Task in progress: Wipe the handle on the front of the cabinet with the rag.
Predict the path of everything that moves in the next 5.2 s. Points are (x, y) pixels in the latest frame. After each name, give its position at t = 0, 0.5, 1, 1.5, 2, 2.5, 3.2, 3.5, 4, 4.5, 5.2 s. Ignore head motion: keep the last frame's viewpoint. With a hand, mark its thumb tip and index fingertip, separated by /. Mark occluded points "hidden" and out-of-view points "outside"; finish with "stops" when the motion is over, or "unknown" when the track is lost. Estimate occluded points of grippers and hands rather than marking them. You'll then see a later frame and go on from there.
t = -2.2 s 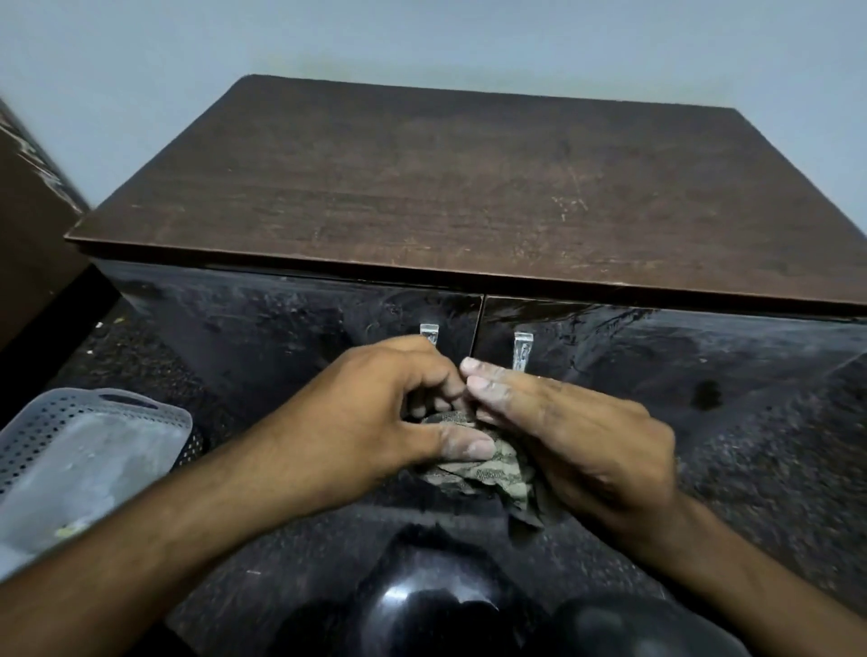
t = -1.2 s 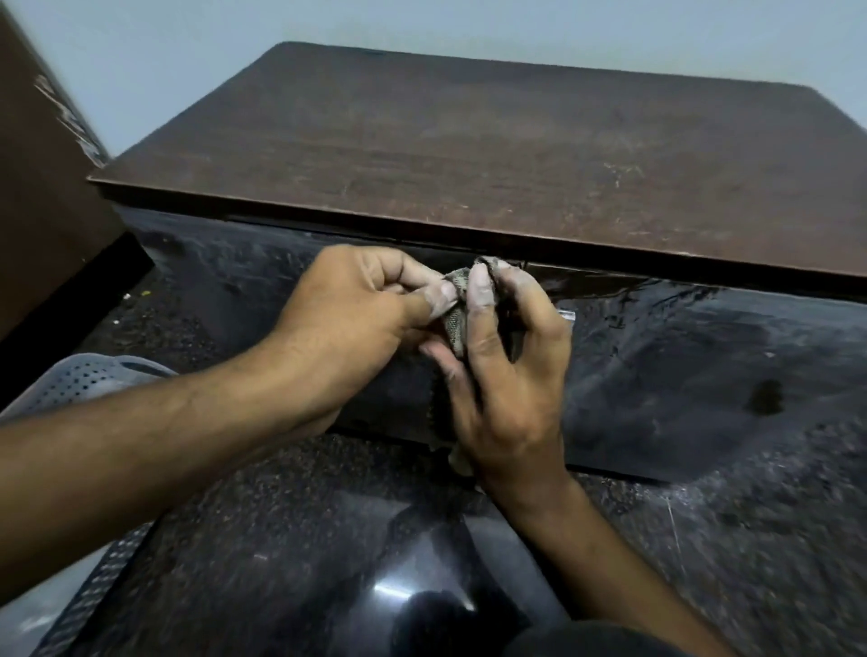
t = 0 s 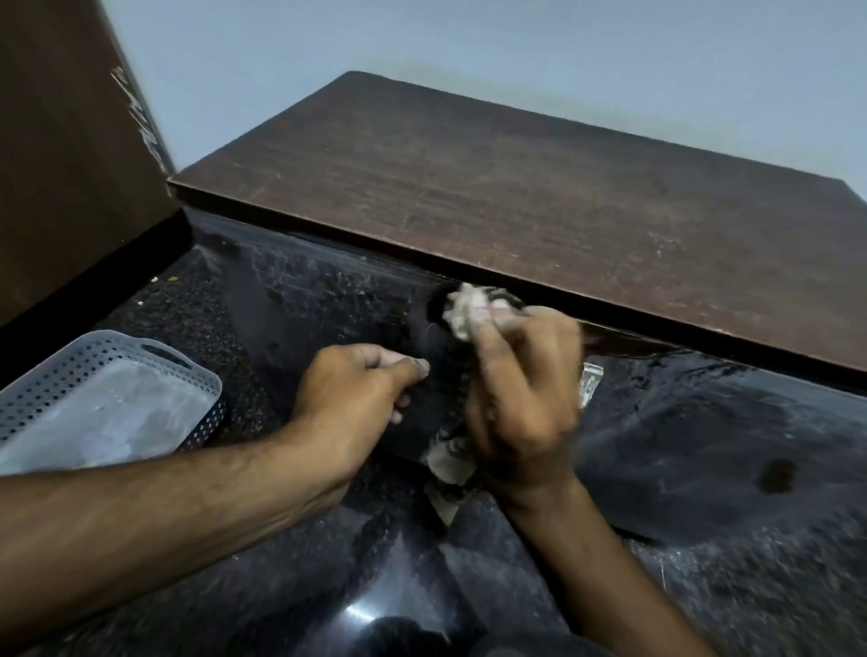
striped grey rag: (467, 332) (433, 397) (426, 434) (438, 393) (470, 409) (479, 417) (478, 422) (479, 422) (476, 375) (453, 408) (450, 419)
left hand: (424, 361)/(422, 379) (413, 353)/(415, 364) (409, 358)/(409, 374) (415, 345)/(413, 364) (454, 329)/(455, 336) (484, 367)/(480, 357) (483, 363)/(479, 359) (480, 366)/(475, 362) (465, 378)/(468, 383) (463, 347)/(451, 375) (479, 346)/(467, 345)
right hand: (496, 328)/(496, 302) (461, 353)/(452, 334) (448, 392)/(446, 392) (453, 366)/(449, 351) (508, 360)/(515, 326) (517, 385)/(523, 363) (512, 388)/(515, 381) (517, 386)/(517, 379) (495, 386)/(507, 353) (445, 413)/(469, 377) (464, 454)/(464, 429)

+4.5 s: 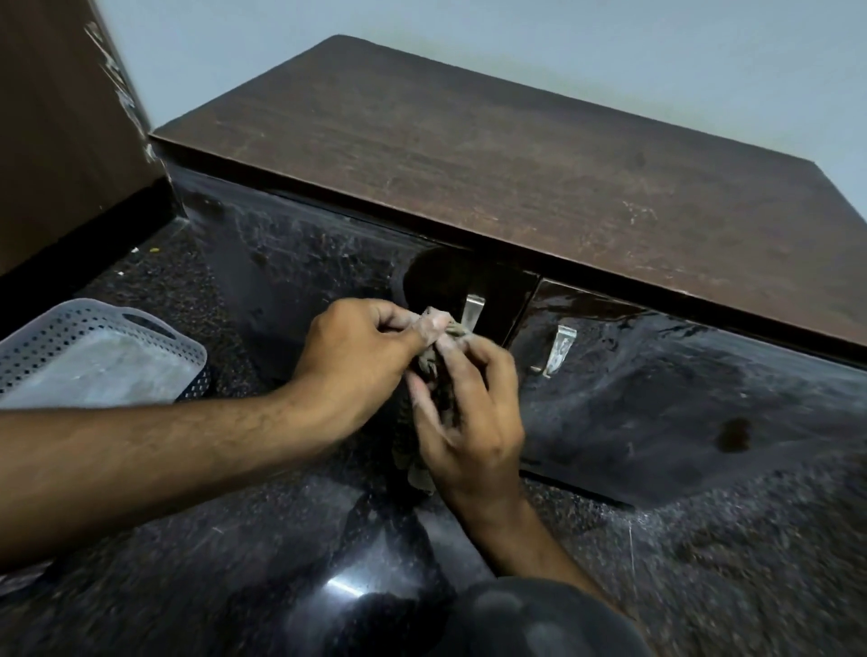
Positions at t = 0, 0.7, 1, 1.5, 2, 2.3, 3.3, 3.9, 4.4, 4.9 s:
striped grey rag: (433, 368) (430, 379) (428, 382) (440, 405) (455, 375) (447, 364) (416, 347) (419, 403) (458, 371) (478, 372)
left hand: (443, 310)/(432, 337) (459, 309)/(448, 307) (453, 324)/(453, 320) (457, 339)/(448, 351) (459, 330)/(454, 333) (450, 300)/(450, 308) (408, 293)/(406, 299) (413, 310)/(408, 321) (436, 325)/(452, 309) (446, 332)/(464, 310)
right hand: (425, 373)/(449, 340) (444, 413)/(444, 390) (436, 383)/(459, 371) (456, 384)/(471, 383) (487, 368)/(488, 360) (482, 335)/(487, 328) (447, 295)/(443, 304) (442, 356)/(430, 343) (492, 317)/(495, 296) (522, 312)/(527, 299)

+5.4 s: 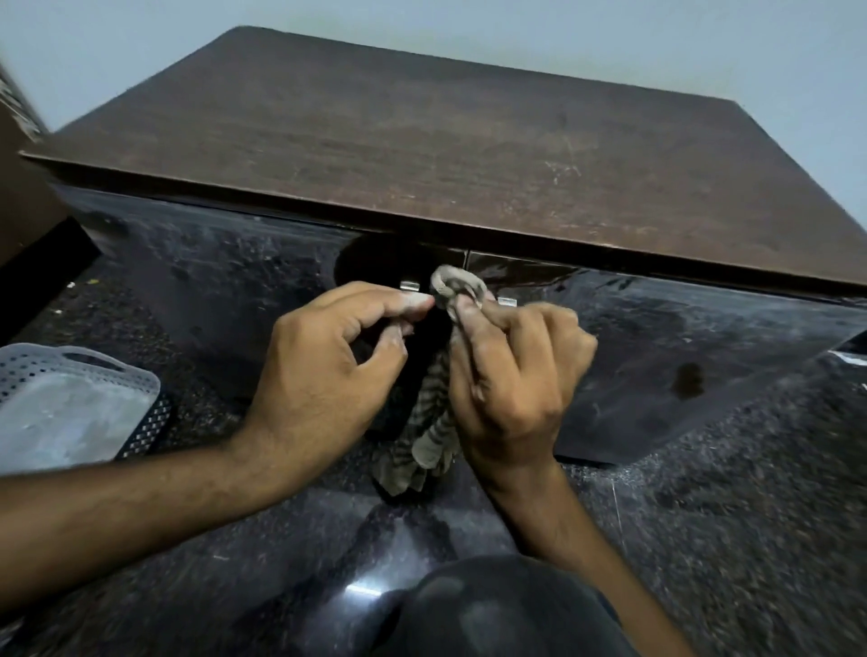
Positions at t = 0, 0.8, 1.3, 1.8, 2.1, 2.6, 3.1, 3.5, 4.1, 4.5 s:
striped grey rag: (436, 379) (482, 372) (508, 354) (518, 365) (497, 406) (478, 401) (477, 424) (486, 424) (485, 417) (475, 412)
left hand: (396, 324)/(425, 293) (445, 330)/(465, 272) (454, 370)/(479, 314) (459, 370)/(487, 318) (455, 375)/(483, 323) (462, 389)/(492, 320) (450, 380)/(483, 328) (456, 384)/(495, 323) (451, 391)/(483, 329) (441, 375)/(471, 324)
right hand: (476, 316)/(477, 309) (554, 322)/(559, 309) (546, 343)/(534, 314) (568, 302)/(571, 275) (532, 363)/(530, 339) (513, 364)/(505, 338) (514, 382)/(512, 364) (523, 358)/(524, 342) (522, 349)/(527, 340) (495, 382)/(508, 387)

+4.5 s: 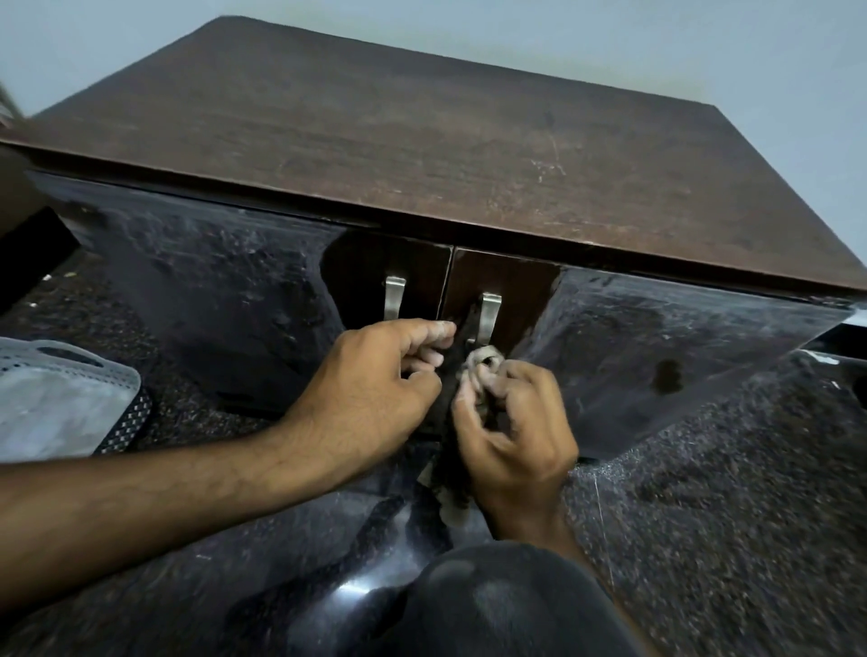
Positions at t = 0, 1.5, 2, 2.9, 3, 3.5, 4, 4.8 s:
striped grey rag: (461, 406) (459, 385) (447, 407) (458, 402) (457, 412) (447, 349) (444, 443) (490, 390)
left hand: (427, 369)/(457, 320) (429, 353)/(457, 287) (429, 383)/(455, 322) (441, 409)/(469, 355) (439, 410)/(464, 352) (410, 370)/(436, 307) (434, 386)/(465, 328) (460, 376)/(476, 287)
right hand: (480, 377)/(492, 382) (516, 307)/(526, 294) (475, 366)/(469, 331) (486, 381)/(492, 368) (486, 376)/(490, 367) (465, 345)/(474, 324) (471, 379)/(484, 373) (537, 323)/(537, 299)

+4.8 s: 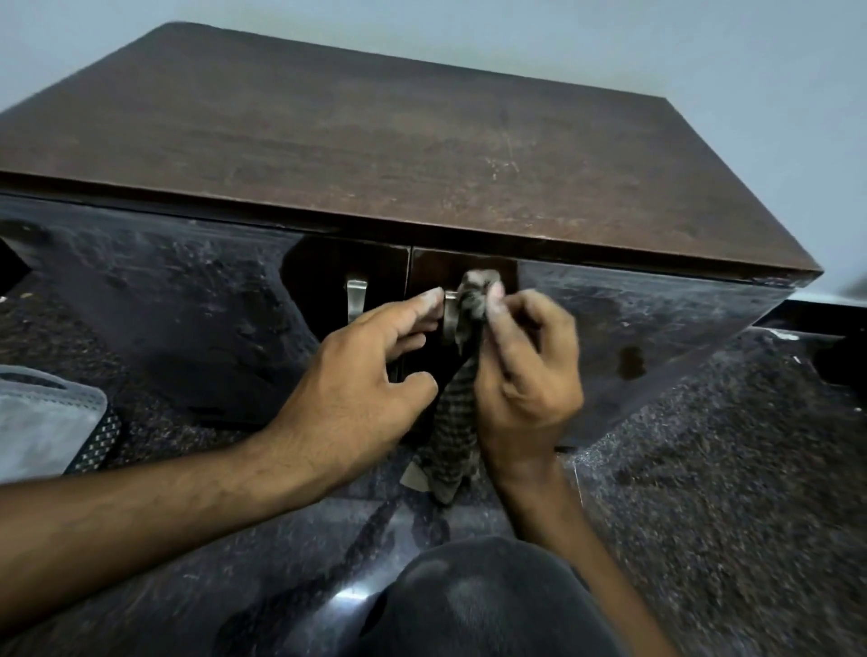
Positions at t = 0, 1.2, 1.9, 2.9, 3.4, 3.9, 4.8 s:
striped grey rag: (458, 386) (347, 281) (375, 384) (335, 396) (341, 437) (365, 337) (390, 398)
left hand: (424, 374)/(438, 286) (330, 331)/(352, 285) (320, 361)/(345, 302) (314, 337)/(308, 294) (307, 357)/(315, 288) (325, 359)/(348, 298) (345, 352)/(379, 288)
right hand: (500, 318)/(499, 294) (361, 271)/(365, 239) (398, 325)/(399, 299) (328, 310)/(344, 312) (355, 353)/(364, 355) (390, 292)/(397, 279) (418, 329)/(418, 323)

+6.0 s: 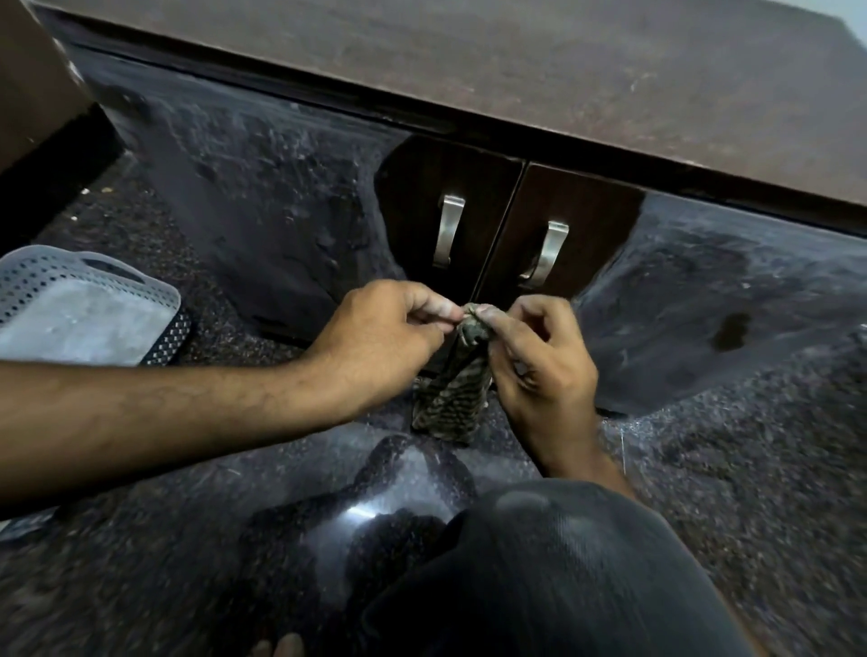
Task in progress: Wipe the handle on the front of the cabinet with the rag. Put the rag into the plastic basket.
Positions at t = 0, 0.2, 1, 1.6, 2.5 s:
striped grey rag: (458, 377) (446, 406) (417, 383) (105, 344) (72, 360)
left hand: (442, 330)/(468, 313) (407, 340)/(433, 337) (384, 388)/(384, 400) (81, 360)/(85, 360) (25, 343)/outside
right hand: (506, 326)/(496, 300) (486, 381)/(474, 357) (434, 396)/(430, 374) (128, 341)/(86, 302) (58, 350)/(72, 333)

